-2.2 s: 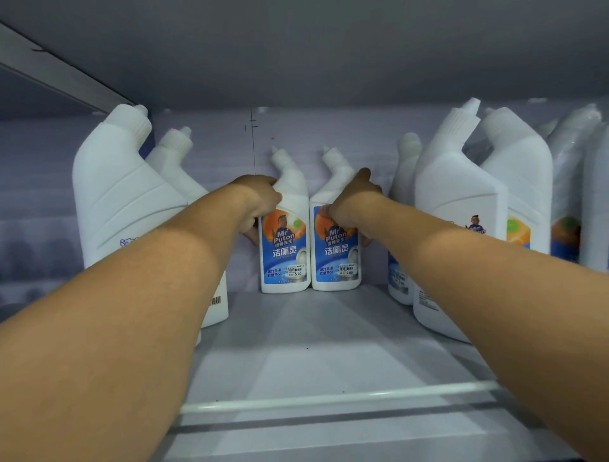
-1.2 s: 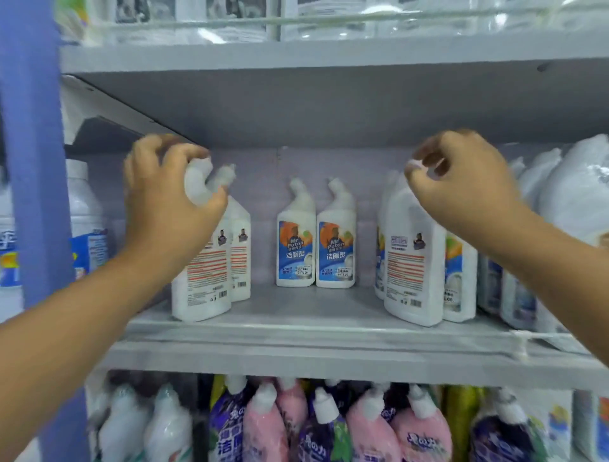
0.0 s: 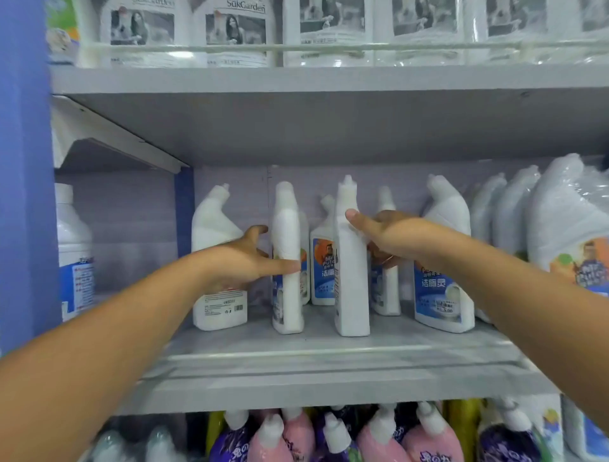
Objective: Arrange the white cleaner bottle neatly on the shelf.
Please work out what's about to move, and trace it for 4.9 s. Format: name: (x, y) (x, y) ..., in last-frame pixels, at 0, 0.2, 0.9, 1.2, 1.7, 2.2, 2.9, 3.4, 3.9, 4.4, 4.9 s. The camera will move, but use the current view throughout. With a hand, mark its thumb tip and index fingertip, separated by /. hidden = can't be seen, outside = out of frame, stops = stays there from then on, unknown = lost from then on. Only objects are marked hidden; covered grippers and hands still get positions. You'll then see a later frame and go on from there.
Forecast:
white cleaner bottle: (286, 264) (288, 264) (295, 263) (294, 262) (291, 260) (289, 260) (301, 259) (301, 259) (301, 259) (301, 259) hidden
white cleaner bottle: (351, 265) (350, 265) (338, 263) (335, 260) (332, 258) stops
white cleaner bottle: (218, 250) (218, 250) (218, 250) (218, 250) (218, 250) (218, 250) (220, 268) (237, 270) (261, 267) (277, 266) (286, 266)
white cleaner bottle: (444, 271) (444, 271) (444, 271) (444, 271) (444, 271) (444, 271) (442, 267) (398, 266) (358, 267) stops
white cleaner bottle: (385, 271) (385, 271) (385, 271) (385, 271) (385, 271) (385, 271) (385, 271) (385, 271) (385, 271) (406, 257) (422, 269)
left hand: (307, 266)/(274, 229) (292, 276)/(285, 235) (297, 274)/(281, 234) (289, 273)/(274, 234) (297, 263)/(275, 229) (295, 266)/(272, 233) (230, 236)/(184, 212) (243, 253)/(224, 241) (282, 270)/(262, 239) (294, 282)/(265, 252) (297, 291)/(272, 264)
right hand: (346, 210)/(363, 236) (347, 260)/(338, 235) (311, 274)/(357, 245) (316, 277)/(357, 250) (322, 271)/(344, 262) (329, 267)/(343, 262) (420, 234)/(444, 219) (386, 239)/(391, 225) (394, 196)/(402, 210) (399, 253)/(398, 245) (424, 255)/(411, 242)

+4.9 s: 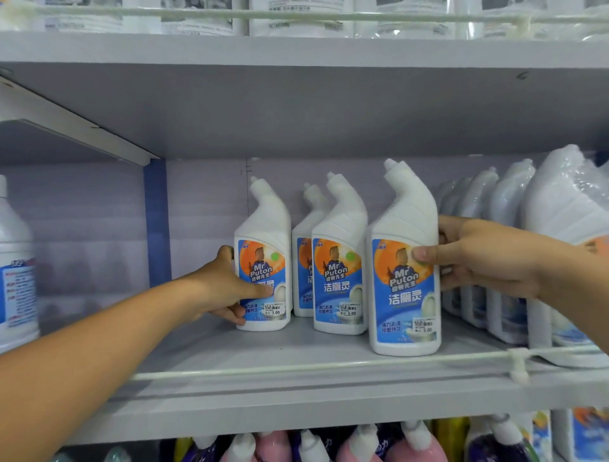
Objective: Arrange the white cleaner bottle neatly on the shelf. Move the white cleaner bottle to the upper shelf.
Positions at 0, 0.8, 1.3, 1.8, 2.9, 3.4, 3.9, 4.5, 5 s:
white cleaner bottle: (263, 267) (264, 265) (267, 264) (263, 226) hidden hidden hidden hidden hidden
white cleaner bottle: (340, 267) (340, 267) (340, 267) (340, 267) (324, 263) stops
white cleaner bottle: (404, 273) (350, 268) (347, 267) (305, 272) (269, 271) stops
left hand: (274, 294)/(249, 264) (269, 295)/(251, 277) (272, 294)/(255, 275) (306, 271)/(291, 246) (270, 271)/(248, 267) (267, 278)/(249, 269) (266, 281)/(262, 280) (264, 280)/(261, 281) (262, 283)/(245, 271)
right hand: (410, 255)/(397, 241) (360, 260)/(347, 252) (354, 255)/(345, 252) (312, 258)/(310, 255) (319, 273)/(334, 260) (320, 276)/(333, 266) (317, 272)/(329, 272) (317, 281)/(326, 287) (320, 278)/(334, 280)

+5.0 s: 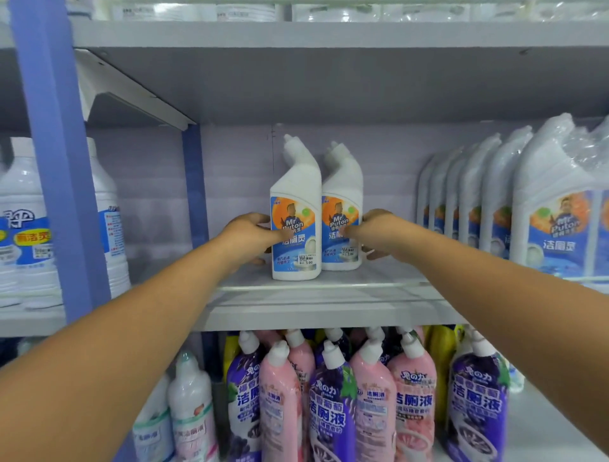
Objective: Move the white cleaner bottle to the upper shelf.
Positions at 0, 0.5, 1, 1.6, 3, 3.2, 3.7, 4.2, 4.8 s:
white cleaner bottle: hidden hidden (528, 367) (528, 367) (528, 367) (528, 367) (530, 368) (589, 394) outside
white cleaner bottle: hidden hidden (539, 356) (539, 356) (513, 363) (529, 371) (545, 373) (580, 387) outside
left hand: (293, 231)/(277, 223) (320, 226)/(283, 206) outside/(355, 445) outside/(445, 442) (516, 430)/(455, 411) (521, 433)/(462, 407) (493, 393)/(471, 387) (548, 429)/(515, 407) outside
right hand: (340, 229)/(351, 232) (383, 238)/(400, 214) (535, 442)/(523, 404) (501, 425)/(513, 404) (501, 376)/(497, 359) (517, 386)/(513, 374) (532, 390)/(530, 377) (567, 420)/(555, 395) outside/(537, 425)

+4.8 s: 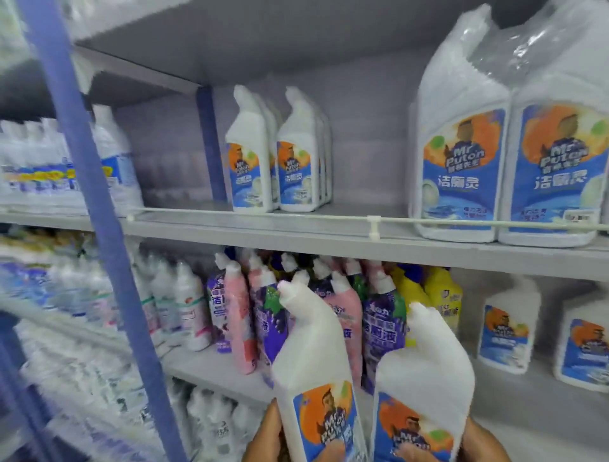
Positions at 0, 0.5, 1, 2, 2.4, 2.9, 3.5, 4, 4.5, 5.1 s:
white cleaner bottle: (316, 395) (48, 164) (185, 131) (223, 164) (227, 165) (232, 165) (233, 155) stops
white cleaner bottle: (423, 405) (255, 182) (288, 144) (293, 165) (296, 165) (294, 165) (287, 156) stops
left hand: (273, 367)/(266, 402) (127, 222)/(132, 191) (209, 151)/(204, 141) (232, 181)/(228, 168) (231, 182)/(228, 173) (229, 179)/(227, 171) (145, 197)/(166, 170) (374, 369)/(368, 332) (537, 430)/(497, 395) (533, 332)/(492, 311)
right hand: (405, 416)/(419, 370) (216, 244)/(238, 211) (272, 163)/(278, 150) (279, 175)/(291, 170) (282, 182)/(295, 176) (280, 179)/(294, 178) (234, 175)/(278, 155) (455, 373)/(496, 354) outside outside

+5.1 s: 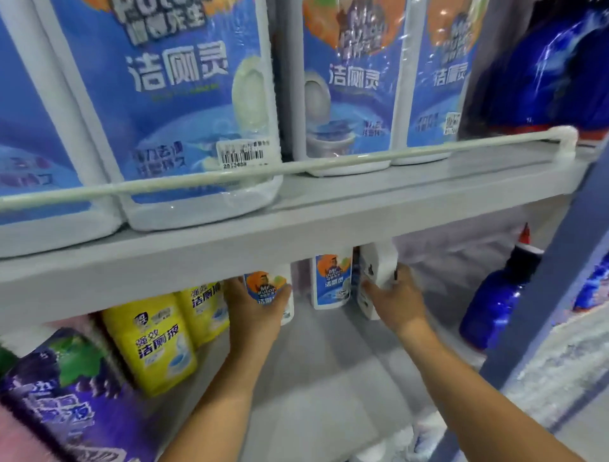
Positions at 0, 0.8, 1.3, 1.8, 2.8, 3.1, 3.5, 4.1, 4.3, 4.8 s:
white cleaner bottle: (270, 291) (268, 341) outside hidden hidden hidden hidden hidden hidden hidden
white cleaner bottle: (378, 276) (366, 325) outside hidden hidden outside hidden hidden hidden hidden
left hand: (290, 284)/(254, 273) (285, 362)/(266, 345) outside unknown
right hand: (364, 279)/(381, 271) (359, 348)/(372, 336) outside unknown

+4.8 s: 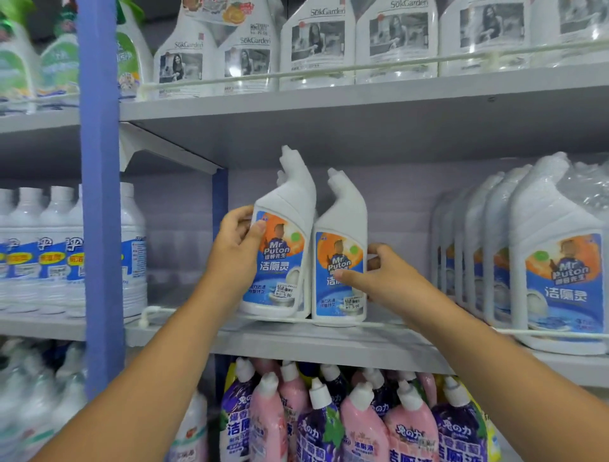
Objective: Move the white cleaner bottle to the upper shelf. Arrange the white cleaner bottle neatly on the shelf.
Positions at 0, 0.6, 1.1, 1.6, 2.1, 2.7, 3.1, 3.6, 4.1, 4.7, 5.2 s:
white cleaner bottle: (280, 246) (273, 261) (278, 261) (280, 262) (277, 260) (290, 274) hidden hidden hidden hidden hidden
white cleaner bottle: outside outside outside outside outside outside outside outside outside (571, 439) outside
left hand: (259, 220)/(261, 211) (264, 252)/(253, 241) (274, 272)/(259, 254) (274, 274)/(263, 263) (264, 270)/(251, 248) outside/(425, 454) outside outside/(605, 440) outside (580, 456)/(566, 440) outside
right hand: (333, 270)/(354, 253) (324, 274)/(347, 260) (325, 273)/(345, 262) (327, 272)/(346, 264) (337, 277)/(359, 263) outside/(592, 454) outside outside outside outside outside

